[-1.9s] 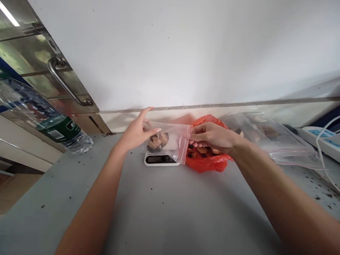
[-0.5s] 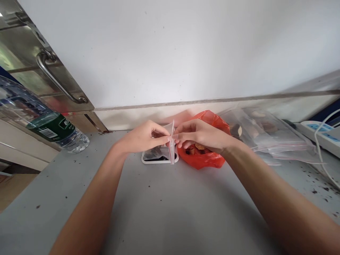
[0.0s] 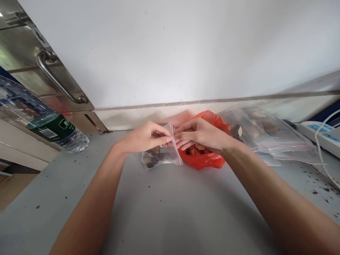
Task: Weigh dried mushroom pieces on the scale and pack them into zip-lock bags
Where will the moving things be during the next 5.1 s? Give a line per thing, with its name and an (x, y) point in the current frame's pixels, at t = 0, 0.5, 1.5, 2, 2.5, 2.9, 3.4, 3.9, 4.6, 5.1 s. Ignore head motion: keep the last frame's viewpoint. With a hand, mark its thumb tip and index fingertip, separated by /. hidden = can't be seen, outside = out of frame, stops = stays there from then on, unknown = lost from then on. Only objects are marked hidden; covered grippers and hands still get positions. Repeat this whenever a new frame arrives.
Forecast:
clear zip-lock bag: (163, 151) (162, 151) (162, 151) (167, 147) (189, 112) (205, 114) (209, 126) (210, 124) (205, 94) (185, 122)
left hand: (174, 140)/(173, 149) (173, 143)/(173, 150) (168, 143)/(166, 151) (170, 137)/(170, 145) (169, 115)/(165, 109) (183, 114)/(177, 116) (206, 115)/(205, 110) (203, 111)/(205, 103) (196, 109)/(184, 109) (174, 105)/(166, 119)
right hand: (169, 144)/(173, 144) (172, 144)/(178, 146) (178, 142)/(181, 145) (177, 138)/(175, 144) (193, 119)/(188, 106) (216, 125)/(205, 117) (236, 133)/(242, 133) (215, 124)/(223, 127) (215, 121)/(219, 118) (191, 108)/(201, 118)

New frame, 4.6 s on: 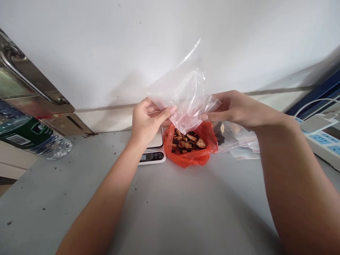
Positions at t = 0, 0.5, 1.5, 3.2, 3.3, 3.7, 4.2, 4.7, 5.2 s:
clear zip-lock bag: (184, 94) (160, 123) (100, 150) (117, 150) stops
clear zip-lock bag: (249, 124) (249, 124) (249, 124) (249, 124) (249, 124) (249, 124) (256, 107) (194, 126) (160, 117)
left hand: (178, 109)/(166, 109) (155, 106)/(149, 120) (93, 144)/(101, 141) (168, 123)/(169, 124) (191, 133)/(190, 132) (209, 144)/(206, 146) (204, 137)/(203, 134) (174, 105)/(178, 109) (130, 108)/(137, 102)
right hand: (194, 120)/(200, 117) (172, 108)/(183, 117) (110, 160)/(116, 165) (231, 112)/(230, 111) (239, 115)/(239, 114) (241, 117)/(250, 109) (265, 96)/(259, 97) (195, 113)/(197, 107) (160, 133)/(179, 132)

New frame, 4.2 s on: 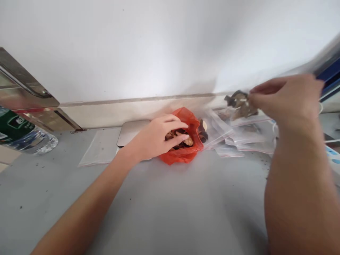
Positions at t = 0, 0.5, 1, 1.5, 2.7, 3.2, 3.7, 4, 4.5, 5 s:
clear zip-lock bag: (243, 106) (179, 124) (140, 114) (132, 131) (148, 112) (162, 114) (176, 119) (165, 99) (147, 104) (99, 118)
left hand: (187, 135)/(188, 132) (156, 102)/(162, 106) (116, 104)/(123, 98) (144, 140)/(138, 144) (127, 103)/(132, 103) (143, 106)/(144, 109) (166, 102)/(170, 106) (146, 94)/(147, 95) (128, 95)/(122, 104) (92, 101)/(94, 114)
right hand: (250, 95)/(245, 97) (177, 111)/(178, 105) (135, 130)/(159, 130) (121, 142)/(150, 140) (149, 130)/(147, 94) (190, 127)/(187, 122) unknown

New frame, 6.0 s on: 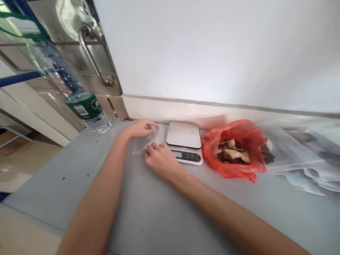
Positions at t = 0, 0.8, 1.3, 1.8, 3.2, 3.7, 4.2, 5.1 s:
clear zip-lock bag: (148, 140) (167, 144) stops
clear zip-lock bag: (279, 149) (279, 149) outside (209, 125) (211, 124) (212, 119) (222, 117) (265, 111)
left hand: (155, 131)/(158, 128) (255, 146)/(250, 146) (246, 106)/(240, 88) (195, 100)/(194, 92) (196, 115)/(201, 120) (200, 96)/(202, 97) (212, 96)/(212, 103) (265, 102)/(263, 93)
right hand: (149, 155)/(146, 156) (294, 146)/(284, 131) outside (234, 125)/(239, 136) (227, 128)/(236, 129) (217, 140)/(214, 100) unknown

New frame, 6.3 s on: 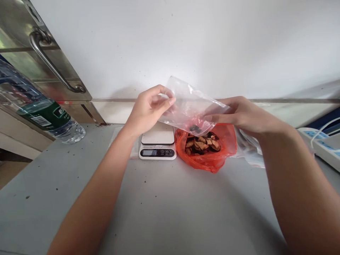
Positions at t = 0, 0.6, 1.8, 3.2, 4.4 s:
clear zip-lock bag: (193, 108) (212, 102) (202, 103) (115, 143) (128, 139)
left hand: (175, 101)/(172, 102) (190, 121)/(187, 93) (190, 103)/(182, 98) (114, 136)/(108, 137) (202, 134)/(203, 133)
right hand: (200, 123)/(202, 121) (217, 124)/(219, 122) (218, 117)/(220, 116) (121, 159)/(123, 162) (282, 108)/(273, 109)

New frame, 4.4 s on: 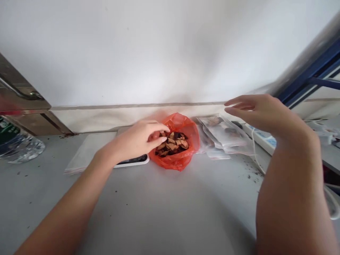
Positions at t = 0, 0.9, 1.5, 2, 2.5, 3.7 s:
clear zip-lock bag: (223, 130) (235, 99) (145, 113) (139, 134) (142, 133) (150, 113)
left hand: (165, 138)/(168, 136) (168, 128)/(168, 117) (131, 101)/(125, 101) (133, 121)/(127, 110) (149, 137)/(145, 146) (127, 104)/(129, 99)
right hand: (223, 111)/(219, 112) (238, 95)/(239, 87) (162, 121)/(172, 129) (147, 138)/(165, 138) (136, 139)/(155, 137) unknown

